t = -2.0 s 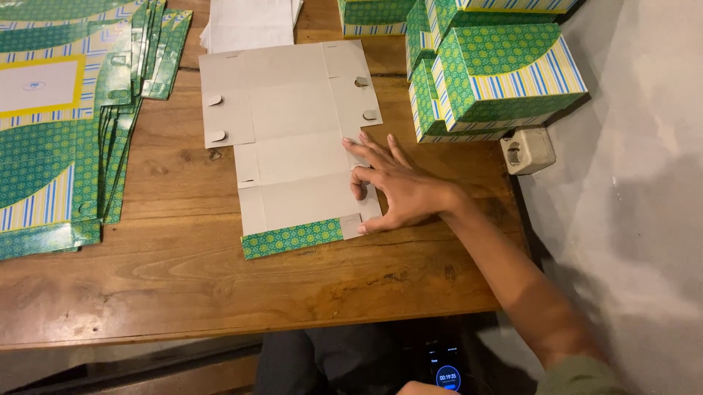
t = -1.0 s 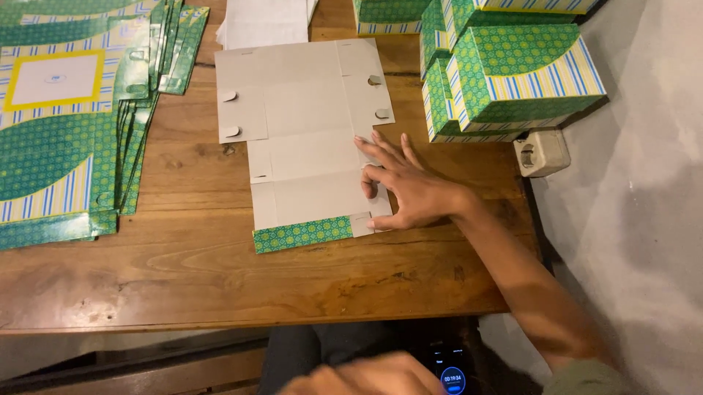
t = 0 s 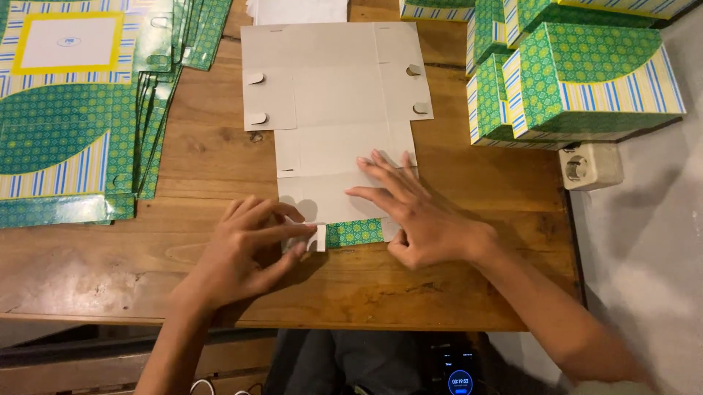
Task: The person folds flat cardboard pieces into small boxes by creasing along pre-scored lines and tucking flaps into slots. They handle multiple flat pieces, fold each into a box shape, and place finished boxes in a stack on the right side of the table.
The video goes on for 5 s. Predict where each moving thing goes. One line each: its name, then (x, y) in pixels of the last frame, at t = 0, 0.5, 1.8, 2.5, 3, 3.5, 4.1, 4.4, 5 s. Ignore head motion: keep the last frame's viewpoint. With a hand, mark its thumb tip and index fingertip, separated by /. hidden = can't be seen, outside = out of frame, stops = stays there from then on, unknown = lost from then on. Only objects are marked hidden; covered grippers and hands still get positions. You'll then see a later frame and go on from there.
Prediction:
left hand: (305, 248)/(310, 235) (320, 253)/(317, 243) (315, 267)/(319, 182) (313, 246)/(320, 182) (314, 234)/(321, 182) (319, 257)/(318, 182) (316, 226)/(324, 180) (317, 221)/(327, 179) (332, 259)/(330, 175)
right hand: (401, 237)/(349, 193) (395, 232)/(328, 222) (389, 230)/(326, 227) (388, 230)/(329, 227) (389, 229)/(329, 227) (387, 230)/(328, 230) (387, 231)/(334, 228) (380, 227)/(337, 226) (382, 228)/(337, 227)

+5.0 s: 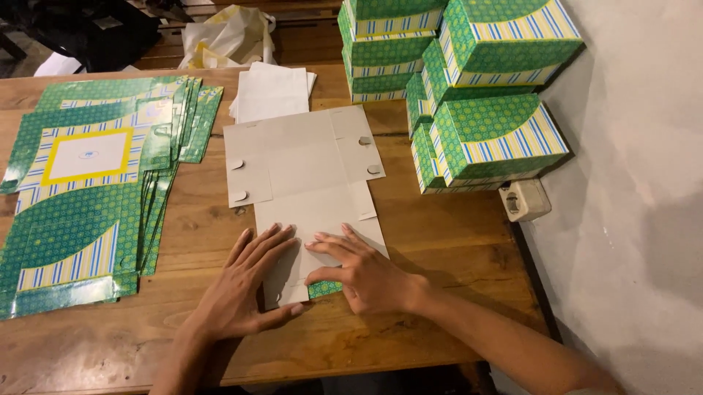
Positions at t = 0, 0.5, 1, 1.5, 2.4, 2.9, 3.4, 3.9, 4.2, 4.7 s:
flat green patterned box blank with grey inside: (310, 202) (309, 202) (312, 206) (332, 218) (333, 221) (329, 221) stops
left hand: (303, 311)/(297, 238) (289, 282)/(296, 241) (297, 323)/(296, 304) (289, 334)/(302, 325) (319, 312)/(330, 323) (361, 341)/(356, 328) (388, 313)/(379, 262) (392, 317)/(377, 253) (393, 318)/(378, 223) (365, 268)/(362, 209)
right hand: (351, 278)/(310, 282) (335, 283)/(311, 279) (387, 277)/(384, 268) (398, 294)/(406, 286) (402, 274)/(398, 290) (411, 243)/(413, 248) (401, 281)/(419, 276) (401, 284)/(425, 284) (407, 284)/(414, 279) (373, 259)/(367, 259)

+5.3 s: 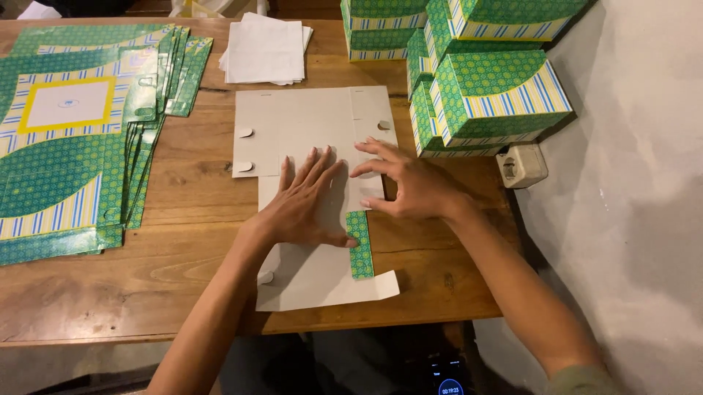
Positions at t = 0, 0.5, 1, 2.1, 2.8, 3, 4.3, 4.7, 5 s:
left hand: (352, 247)/(342, 165) (351, 248)/(341, 162) (351, 246)/(342, 162) (351, 246)/(341, 161) (349, 246)/(341, 162) (351, 248)/(342, 162) (318, 252)/(289, 195) (296, 305)/(251, 261) (299, 293)/(250, 263)
right hand: (365, 205)/(356, 180) (358, 234)/(342, 177) (359, 280)/(339, 172) (357, 255)/(340, 178) (360, 266)/(338, 178) (359, 240)/(343, 183) (357, 258)/(342, 182) (341, 252)/(291, 222) (335, 253)/(287, 226)

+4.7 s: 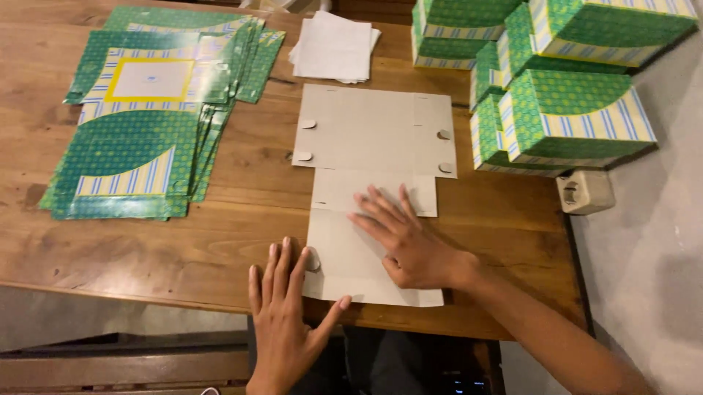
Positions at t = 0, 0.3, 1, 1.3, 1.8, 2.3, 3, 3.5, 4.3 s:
left hand: (346, 297)/(308, 248) (350, 286)/(305, 250) (315, 262)/(313, 257) (351, 268)/(333, 239) (335, 244)/(348, 175) (335, 227)/(351, 160) (331, 262)/(355, 161) (342, 298)/(372, 174) (331, 237)/(332, 147)
right hand: (392, 252)/(348, 216) (386, 253)/(343, 219) (389, 251)/(346, 220) (384, 255)/(354, 208) (388, 247)/(344, 241) (345, 266)/(352, 249) stops

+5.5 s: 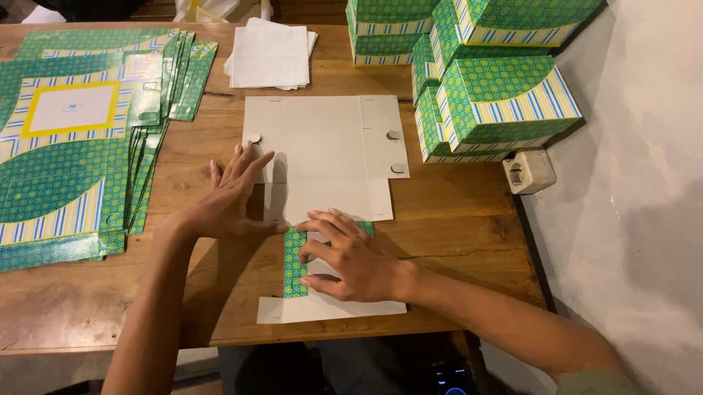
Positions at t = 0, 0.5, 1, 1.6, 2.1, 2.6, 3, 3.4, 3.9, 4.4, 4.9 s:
flat green patterned box blank with grey inside: (326, 197) (326, 199) (327, 197) (309, 234) (303, 243) (321, 266) (315, 267) stops
left hand: (286, 238)/(275, 156) (282, 303)/(324, 222) (266, 248)/(267, 244) (239, 209)/(218, 187) (234, 146)/(219, 189) (336, 248)/(341, 191) (333, 256)/(346, 197) (346, 244)/(345, 212) stops
right hand: (304, 283)/(304, 264) (374, 249)/(336, 243) (383, 257)/(370, 253) (391, 190)/(369, 166) (374, 165)/(371, 157) (367, 198)/(370, 205) (356, 209)/(354, 203) (358, 185)/(357, 177) (351, 204)/(348, 164) (350, 246)/(343, 161) (354, 180)/(352, 159)

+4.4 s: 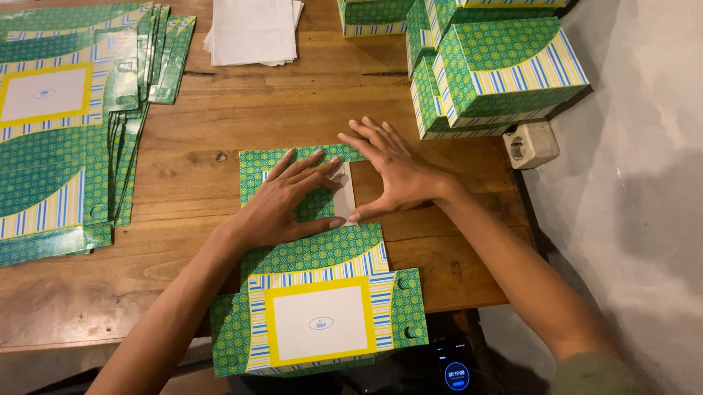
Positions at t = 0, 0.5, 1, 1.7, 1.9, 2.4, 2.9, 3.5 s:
flat green patterned box blank with grey inside: (313, 252) (313, 252) (314, 253) (313, 252) (313, 252) (312, 251) (326, 243) (326, 242)
left hand: (343, 228)/(340, 190) (343, 228)/(340, 190) (344, 226)/(340, 189) (343, 226)/(339, 189) (342, 226)/(339, 187) (258, 217)/(221, 130) (277, 203)/(240, 146) (284, 190)/(262, 163)
right hand: (347, 228)/(337, 139) (349, 159)/(346, 137) (345, 185)/(343, 144) (343, 205)/(341, 140) (350, 169)/(343, 141) (345, 204)/(341, 140) (353, 204)/(310, 176) (348, 202)/(308, 175)

